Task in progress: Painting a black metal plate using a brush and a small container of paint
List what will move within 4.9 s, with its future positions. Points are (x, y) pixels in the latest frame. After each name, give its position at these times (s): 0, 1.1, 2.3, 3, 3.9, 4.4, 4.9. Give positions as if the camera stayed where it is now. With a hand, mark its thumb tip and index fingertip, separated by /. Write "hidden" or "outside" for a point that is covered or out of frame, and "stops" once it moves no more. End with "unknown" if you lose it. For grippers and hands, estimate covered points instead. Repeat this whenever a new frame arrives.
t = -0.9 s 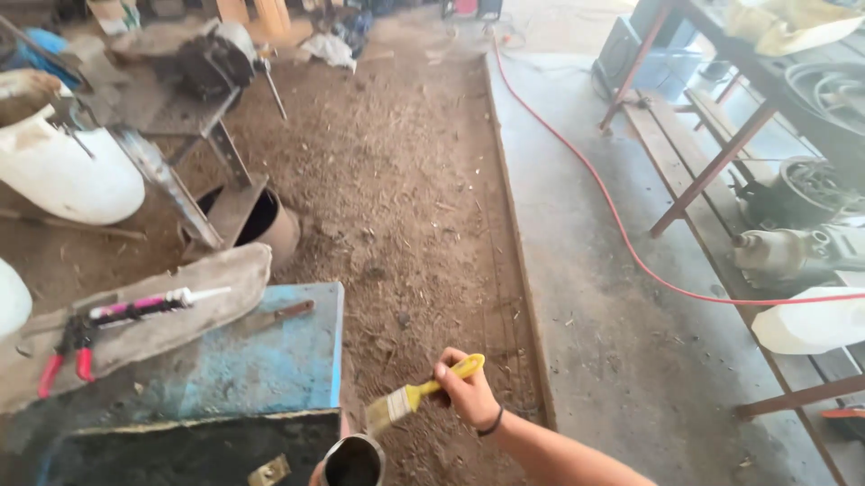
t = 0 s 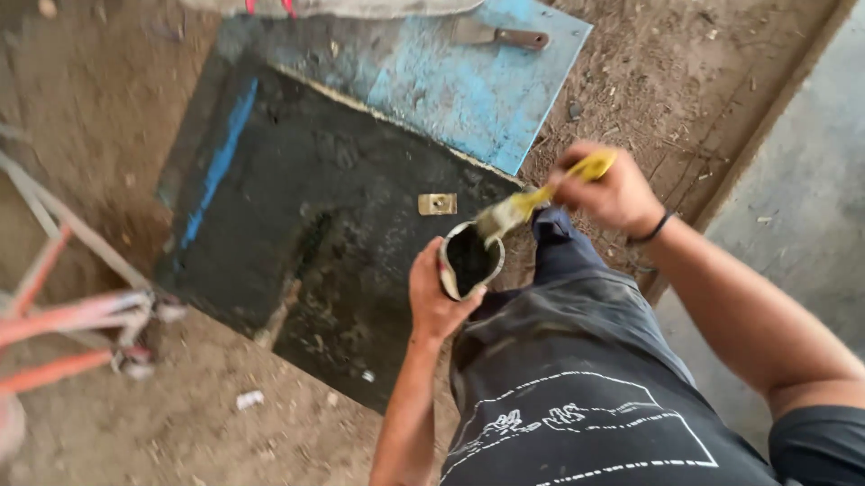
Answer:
yellow-handled paintbrush: (538, 198) (454, 100) (325, 38) (219, 29) (159, 180) (128, 256) (146, 158)
small metal paint can: (470, 259) (484, 281) (447, 224) (464, 239) (488, 271) (480, 294) (472, 317)
left hand: (482, 291)/(439, 242) (525, 276)/(448, 299) (477, 195)/(424, 255) (493, 208)/(449, 276) (493, 234)/(486, 311) unknown
right hand: (548, 190)/(552, 181) (442, 78)/(459, 83) (317, 32)/(327, 37) (211, 25)/(216, 18) unknown

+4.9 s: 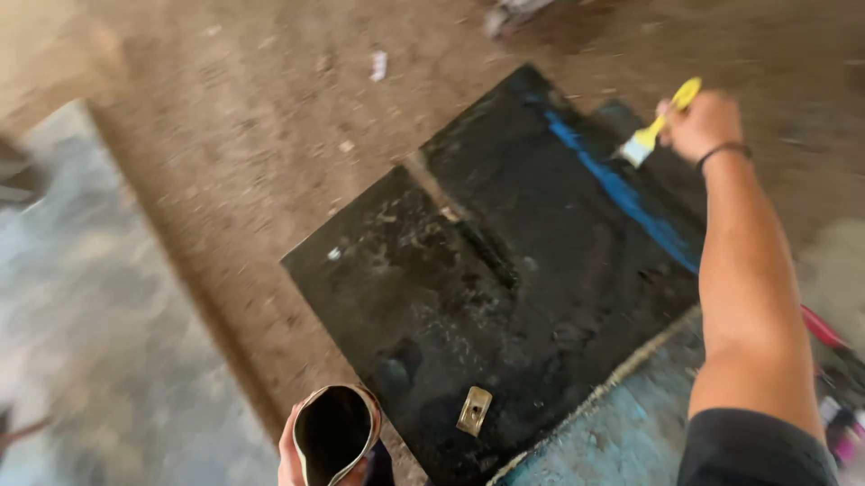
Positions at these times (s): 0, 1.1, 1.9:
yellow-handled paintbrush: (655, 128) outside outside
small metal paint can: (335, 433) outside outside
left hand: (367, 462)/(296, 405) outside outside
right hand: (661, 103)/(666, 133) outside outside

